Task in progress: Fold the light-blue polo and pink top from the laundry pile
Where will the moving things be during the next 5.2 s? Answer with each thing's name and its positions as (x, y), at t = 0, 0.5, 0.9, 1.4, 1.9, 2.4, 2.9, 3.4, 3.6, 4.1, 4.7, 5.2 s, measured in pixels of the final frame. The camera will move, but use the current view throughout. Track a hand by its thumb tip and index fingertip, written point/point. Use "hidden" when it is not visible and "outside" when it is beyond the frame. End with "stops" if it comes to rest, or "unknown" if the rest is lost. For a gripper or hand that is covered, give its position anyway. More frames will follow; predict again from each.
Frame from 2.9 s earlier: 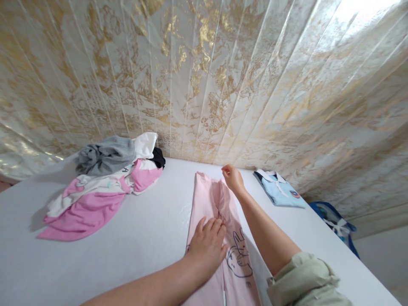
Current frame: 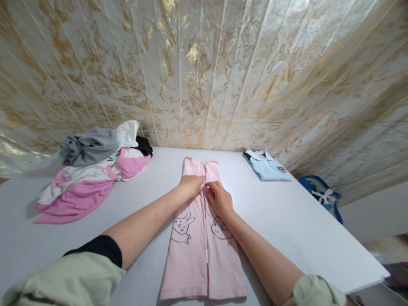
pink top with bunny print: (202, 218) (203, 218) (202, 218) (203, 218) (203, 217) (202, 217) (203, 217) (202, 217) (200, 202) (198, 195) stops
left hand: (201, 186)/(203, 185) (178, 189)/(175, 193) (182, 186)/(180, 189) (183, 188)/(178, 193) (183, 200)/(176, 206) (182, 215)/(171, 225) (177, 239)/(166, 250) (170, 243)/(161, 256) (169, 225)/(162, 235) (163, 226)/(157, 234) (156, 241)/(161, 236) (157, 236)/(164, 232)
right hand: (210, 191)/(205, 187) (202, 185)/(203, 187) (200, 186)/(202, 188) (199, 187)/(203, 188) (200, 187)/(203, 188) (201, 188)/(203, 189) (201, 188)/(203, 189) (199, 186)/(201, 183) (199, 177)/(200, 176) (199, 172)/(201, 171) stops

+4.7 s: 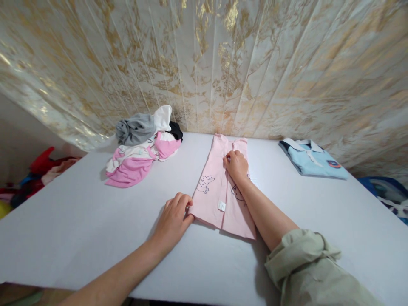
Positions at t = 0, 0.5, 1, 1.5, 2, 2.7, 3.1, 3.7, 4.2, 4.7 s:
left hand: (186, 213)/(191, 210) (188, 210)/(194, 207) (214, 186)/(214, 172) (225, 157)/(229, 158) (224, 157)/(227, 158) (228, 164)/(228, 164) (227, 163)/(227, 165) (222, 161)/(227, 160) (223, 161)/(226, 160) (224, 160)/(231, 160)
right hand: (227, 158)/(228, 158) (227, 156)/(228, 157) (234, 154)/(231, 153) (235, 158)/(229, 156) (233, 160)/(228, 159) (235, 161)/(229, 159) (234, 161)/(229, 160) stops

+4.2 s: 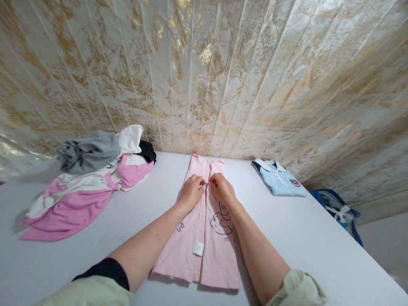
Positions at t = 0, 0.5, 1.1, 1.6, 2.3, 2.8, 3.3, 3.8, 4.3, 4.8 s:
left hand: (201, 187)/(205, 185) (203, 186)/(209, 186) (202, 185)/(208, 188) (202, 185)/(208, 188) (206, 189)/(207, 187) (206, 189)/(208, 187) (206, 188)/(207, 187) (210, 195)/(214, 190) stops
right hand: (213, 182)/(210, 183) (212, 183)/(208, 182) (206, 219)/(209, 219) (208, 217)/(208, 219) (208, 273)/(203, 270) (207, 277)/(203, 281) (208, 265)/(200, 248) (214, 222)/(218, 205) (217, 187)/(218, 178) (217, 173)/(219, 166)

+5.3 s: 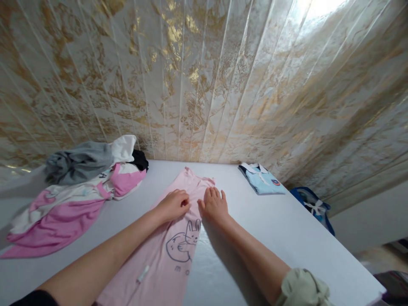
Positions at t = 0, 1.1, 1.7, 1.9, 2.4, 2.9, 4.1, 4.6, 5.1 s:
pink top with bunny print: (169, 235) (133, 235) (130, 234) (131, 233) (131, 233) (131, 231) stops
left hand: (189, 205)/(186, 208) (203, 209)/(204, 207) (194, 202)/(193, 200) (192, 201)/(191, 203) (192, 198)/(191, 194) (192, 201)/(196, 191) (189, 199)/(192, 194) (200, 204)/(203, 200) (196, 212)/(201, 209)
right hand: (200, 200)/(205, 189) (215, 199)/(210, 198) (212, 197)/(210, 199) (212, 196)/(211, 199) (213, 196)/(211, 199) (210, 193)/(207, 186) (200, 191)/(200, 192) (212, 187)/(211, 189) (214, 194)/(210, 194)

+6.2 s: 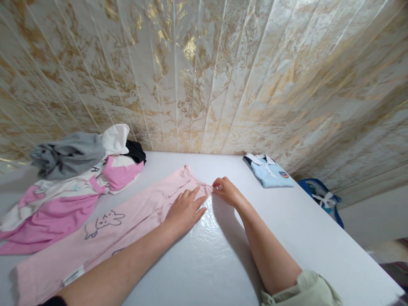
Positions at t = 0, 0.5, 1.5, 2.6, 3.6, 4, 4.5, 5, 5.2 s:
left hand: (205, 209)/(207, 198) (197, 199)/(201, 201) (181, 186)/(183, 184) (187, 192)/(189, 185) (186, 190)/(187, 186) (186, 191)/(188, 186) (186, 191)/(189, 183) (183, 188)/(185, 185) (173, 199)/(176, 196)
right hand: (214, 188)/(213, 188) (216, 185)/(209, 185) (203, 188)/(196, 185) (187, 167)/(187, 164) (187, 165)/(188, 163) (188, 164)/(189, 166) (197, 165)/(193, 161) (193, 188)/(188, 180) (194, 188)/(189, 180)

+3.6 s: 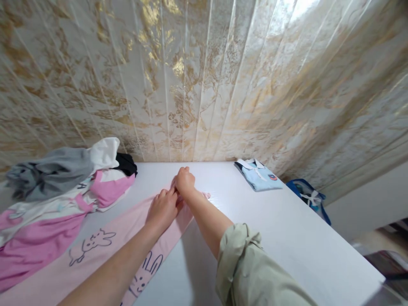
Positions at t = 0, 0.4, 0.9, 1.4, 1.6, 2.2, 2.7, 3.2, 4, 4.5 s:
pink top with bunny print: (119, 249) (118, 249) (116, 247) (117, 252) (119, 252) (119, 256) (120, 254) (120, 254) (184, 225) (187, 225)
left hand: (181, 201)/(181, 196) (180, 201)/(182, 196) (181, 202)/(183, 193) (178, 199)/(180, 195) (167, 211)/(170, 208) (142, 236)/(146, 234) (144, 236)/(148, 233) (144, 236)/(149, 233) (193, 221)/(200, 207) (166, 267)/(171, 261)
right hand: (181, 175)/(181, 172) (182, 173)/(182, 175) (190, 174)/(186, 171) (188, 198)/(182, 190) (188, 198)/(183, 190) (200, 191)/(200, 185) (188, 186)/(191, 188) (185, 189)/(189, 187) (215, 176)/(215, 173) (199, 210)/(200, 194)

